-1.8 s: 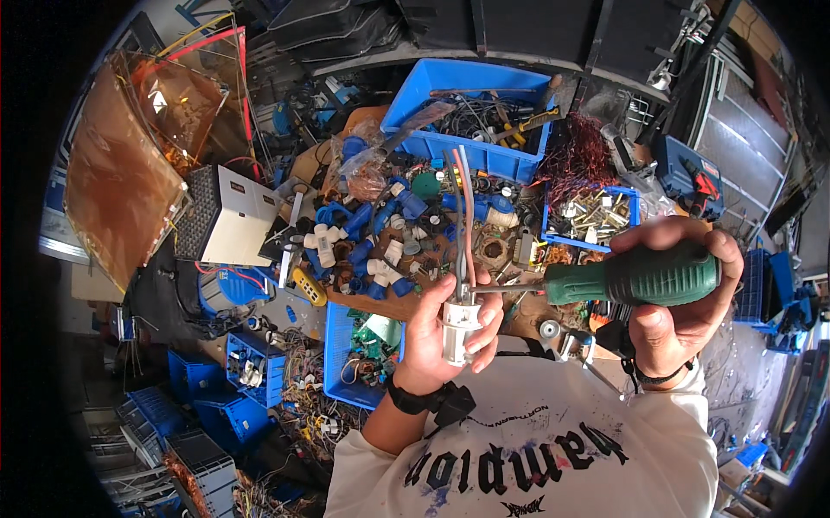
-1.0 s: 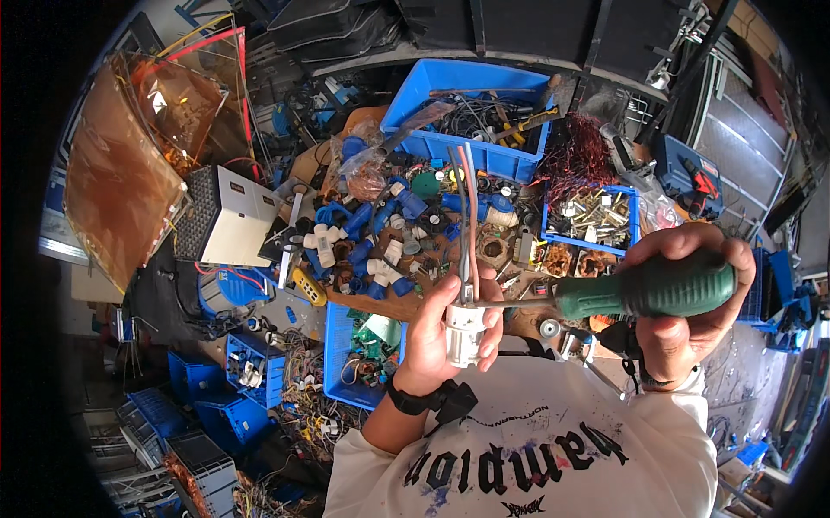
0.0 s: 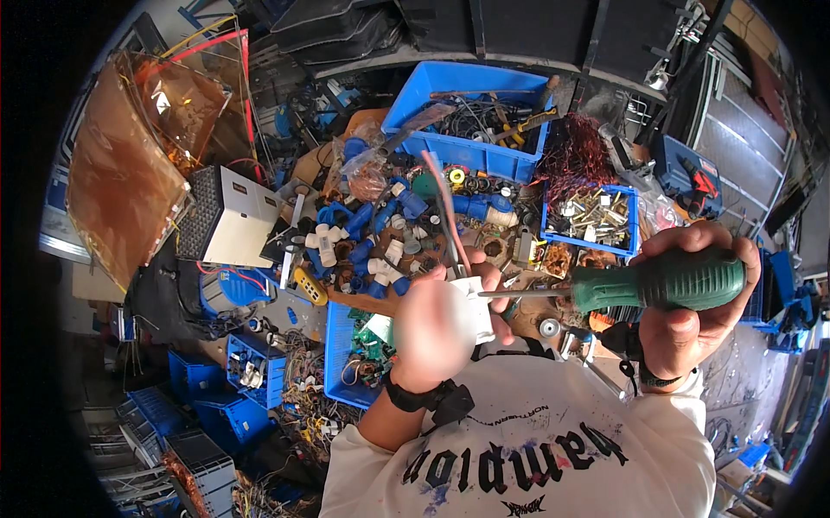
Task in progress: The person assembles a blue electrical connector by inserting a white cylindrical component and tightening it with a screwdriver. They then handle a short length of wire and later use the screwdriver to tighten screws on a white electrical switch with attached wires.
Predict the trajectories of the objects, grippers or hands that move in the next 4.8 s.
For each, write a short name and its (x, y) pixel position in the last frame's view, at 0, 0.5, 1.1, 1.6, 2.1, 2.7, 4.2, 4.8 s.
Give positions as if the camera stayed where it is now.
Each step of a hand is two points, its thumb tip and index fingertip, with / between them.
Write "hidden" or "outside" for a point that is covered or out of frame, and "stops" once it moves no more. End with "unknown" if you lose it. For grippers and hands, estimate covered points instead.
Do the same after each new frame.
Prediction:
white electrical switch with wires: (468, 307) (487, 291) (474, 288) (475, 286) (479, 277) (478, 293) (456, 309) (460, 305)
green-handled screwdriver: (633, 285) (641, 271) (635, 267) (631, 277) (626, 277) (632, 263) (614, 283) (594, 286)
left hand: (436, 270)/(480, 253) (474, 286)/(475, 234) (446, 266)/(468, 234) (442, 263)/(440, 298) (449, 279)/(456, 237) (454, 280)/(471, 260) (420, 274)/(472, 260) (430, 270)/(476, 263)
right hand: (676, 348)/(740, 228) (686, 308)/(743, 217) (680, 296)/(734, 213) (684, 316)/(723, 222) (668, 311)/(725, 232) (679, 292)/(724, 218) (650, 344)/(716, 235) (583, 361)/(672, 251)

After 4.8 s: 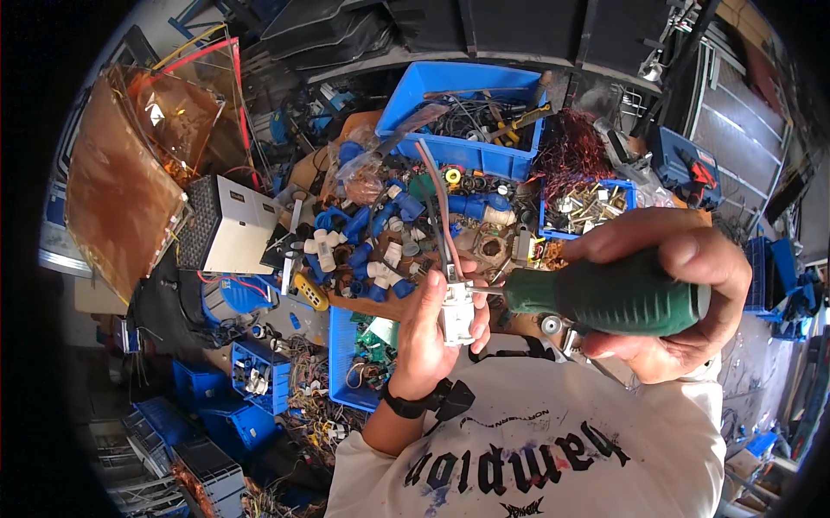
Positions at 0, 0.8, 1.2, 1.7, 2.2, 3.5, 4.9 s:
white electrical switch with wires: (456, 310) (462, 317) (468, 319) (471, 325) (466, 323) (448, 311) (424, 333)
green-handled screwdriver: (586, 294) (578, 279) (566, 239) (592, 269) (598, 282) hidden (511, 343)
left hand: (425, 275)/(472, 266) (439, 271)/(482, 273) (448, 272)/(496, 291) (446, 280)/(486, 286) (447, 280)/(484, 275) (400, 281)/(457, 284) (395, 299)/(440, 287)
right hand: (578, 368)/(666, 260) (568, 349)/(571, 197) (537, 321)/(563, 128) (558, 364)/(584, 217) (582, 349)/(577, 213) (434, 460)/(383, 414) (542, 425)/(583, 323)

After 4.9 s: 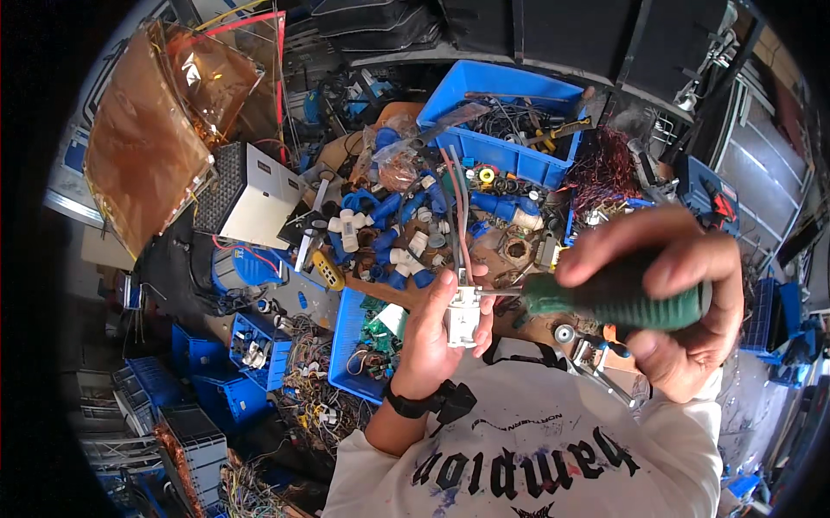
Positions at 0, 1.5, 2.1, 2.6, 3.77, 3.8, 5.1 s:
white electrical switch with wires: (463, 313) (480, 308) (483, 309) (487, 305) stops
green-handled screwdriver: (599, 295) (632, 274) (636, 265) (643, 250) (647, 271) (649, 266) (651, 242)
left hand: (439, 275)/(483, 270) (459, 266)/(502, 266) (463, 268)/(505, 267) (467, 264)/(509, 265) stops
right hand: (618, 378)/(664, 276) (649, 390)/(718, 218) (653, 346)/(701, 203) (654, 320)/(712, 168) (685, 347)/(708, 207) (691, 348)/(710, 202) (661, 331)/(710, 150)

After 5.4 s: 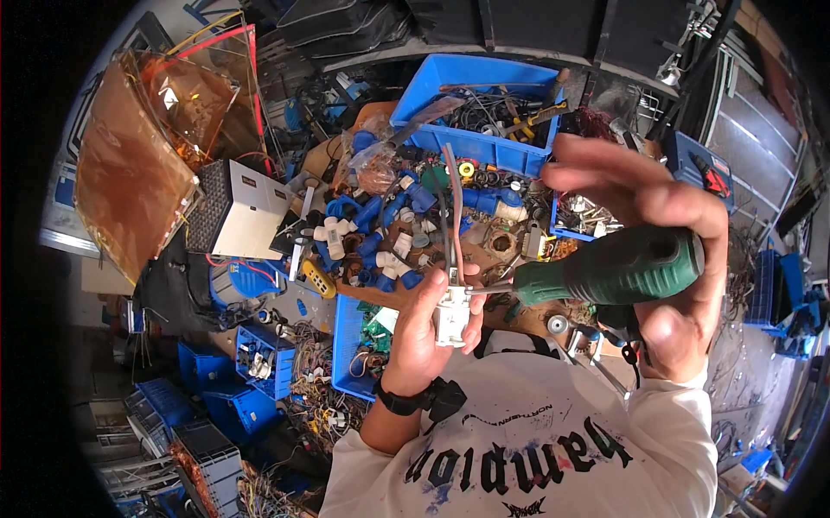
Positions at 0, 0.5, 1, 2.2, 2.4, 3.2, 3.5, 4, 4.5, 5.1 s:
white electrical switch with wires: (453, 313) (452, 314) hidden (445, 314) (446, 315) (441, 323) (428, 324) (416, 291) (421, 275) (392, 232)
green-handled screwdriver: (587, 273) (582, 279) (591, 268) (583, 282) (578, 267) (569, 298) (540, 275) (505, 250) (480, 287) (503, 297)
right hand: (644, 385)/(650, 196) (659, 354)/(668, 133) (619, 366)/(668, 199) (609, 369)/(647, 221) (644, 337)/(697, 129) (620, 395)/(644, 203) (589, 347)/(641, 197) (527, 312)/(605, 195) (476, 361)/(596, 272) (524, 353)/(532, 321)

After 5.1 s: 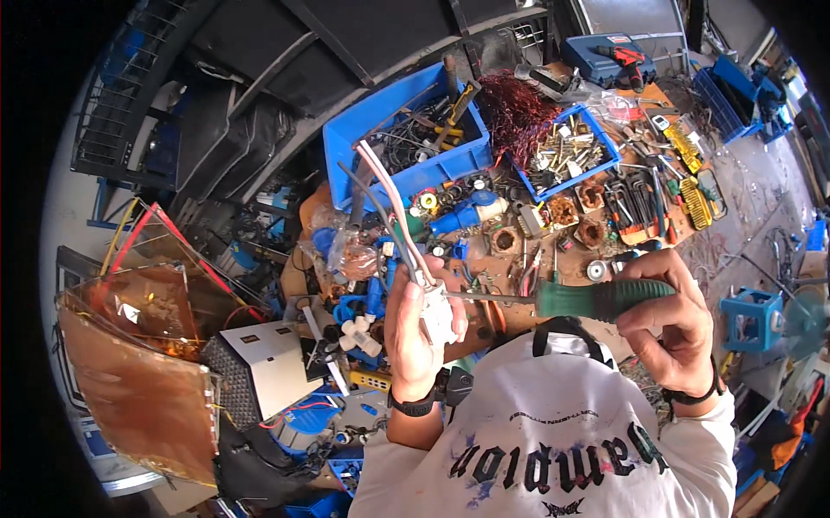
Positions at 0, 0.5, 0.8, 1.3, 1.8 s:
white electrical switch with wires: (437, 312) (426, 320) (418, 321) (428, 331) (435, 339)
green-handled screwdriver: (584, 300) (577, 316) (574, 324) (572, 341) (575, 354)
left hand: (406, 285)/(434, 262) (397, 299)/(424, 271) (389, 298)/(418, 272) (393, 305)/(428, 279) (405, 316)/(433, 282)
right hand: (626, 329)/(627, 305) (608, 347)/(625, 322) (613, 351)/(629, 323) (608, 372)/(625, 341) (605, 388)/(628, 361)

